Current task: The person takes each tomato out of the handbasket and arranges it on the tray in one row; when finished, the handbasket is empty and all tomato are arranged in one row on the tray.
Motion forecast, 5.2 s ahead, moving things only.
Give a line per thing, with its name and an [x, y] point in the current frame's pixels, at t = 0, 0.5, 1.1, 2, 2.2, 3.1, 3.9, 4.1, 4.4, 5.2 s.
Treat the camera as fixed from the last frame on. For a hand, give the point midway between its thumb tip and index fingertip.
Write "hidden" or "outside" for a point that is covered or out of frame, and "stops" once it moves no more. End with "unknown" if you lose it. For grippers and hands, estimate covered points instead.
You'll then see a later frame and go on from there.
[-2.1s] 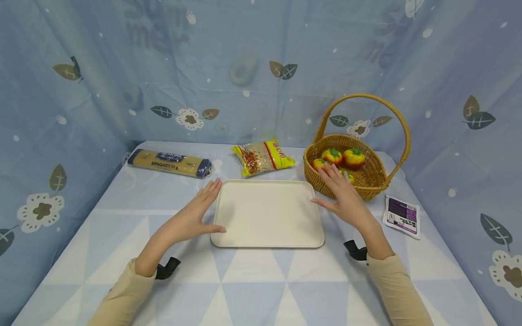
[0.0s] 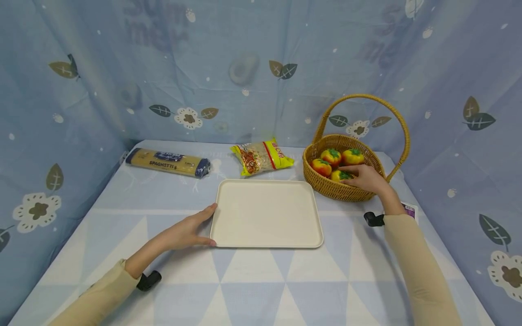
yellow-red tomato: [342, 177] [342, 176] [346, 174] [347, 167] [345, 167] [325, 168] [302, 171] [298, 171] [291, 172] [268, 182]
right hand: [338, 175] [339, 175] [344, 171] [345, 164] [343, 164] [322, 168] [301, 171] [297, 172] [290, 172] [265, 182]

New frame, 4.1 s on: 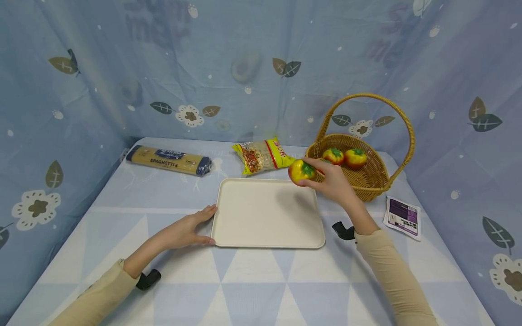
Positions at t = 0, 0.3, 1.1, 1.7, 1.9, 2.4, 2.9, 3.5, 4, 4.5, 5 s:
yellow-red tomato: [302, 172] [295, 173] [272, 183] [260, 188] [255, 189] [247, 192] [242, 196] [238, 198] [233, 201] stops
right hand: [299, 172] [292, 172] [268, 181] [255, 186] [250, 188] [242, 190] [237, 194] [233, 196] [227, 198] stops

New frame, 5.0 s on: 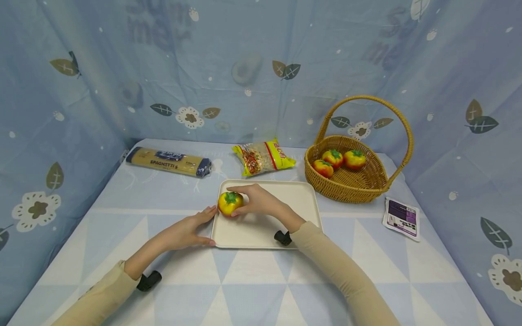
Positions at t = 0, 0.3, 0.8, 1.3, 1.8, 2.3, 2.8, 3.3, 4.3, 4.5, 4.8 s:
right hand: [227, 202] [228, 202] [230, 200] [240, 194] [256, 189] [277, 183] [302, 174] [321, 170] [325, 164] stops

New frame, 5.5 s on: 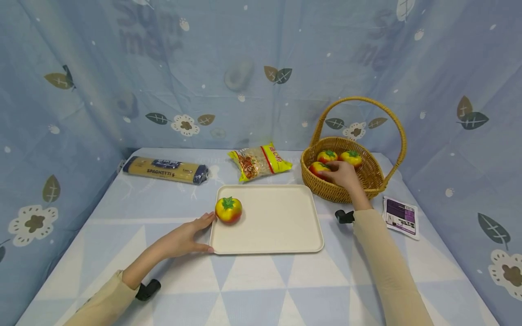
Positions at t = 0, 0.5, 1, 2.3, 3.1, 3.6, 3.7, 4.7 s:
yellow-red tomato: [319, 169] [320, 169] [322, 164] [311, 166] [294, 177] [282, 183] [278, 186] [263, 200]
right hand: [321, 168] [321, 169] [323, 164] [312, 166] [295, 178] [283, 185] [279, 186] [263, 200]

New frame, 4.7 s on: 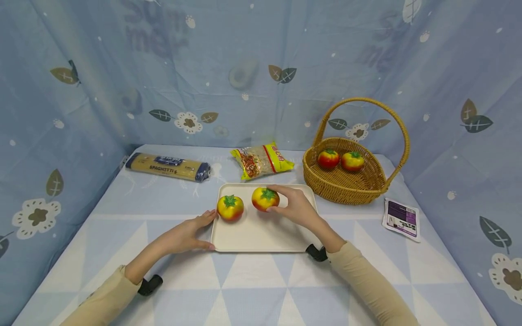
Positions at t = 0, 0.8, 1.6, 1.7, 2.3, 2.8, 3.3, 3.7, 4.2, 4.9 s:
yellow-red tomato: [265, 199] [258, 207] stops
right hand: [265, 198] [258, 204] [256, 205] [256, 205] [256, 204] [268, 196] [286, 187] [300, 179] [317, 171] [330, 158]

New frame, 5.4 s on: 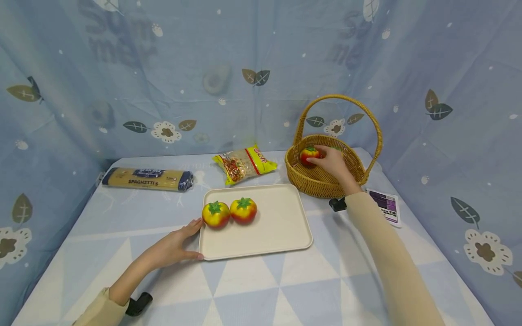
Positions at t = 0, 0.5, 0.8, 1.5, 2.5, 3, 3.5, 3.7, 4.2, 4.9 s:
yellow-red tomato: [309, 157] [309, 157] [309, 156] [308, 156] [307, 158] [310, 156] [312, 157] [312, 157] [307, 162] [293, 176]
right hand: [309, 152] [309, 149] [309, 149] [308, 151] [307, 154] [312, 152] [313, 154] [313, 155] [310, 160] [296, 174]

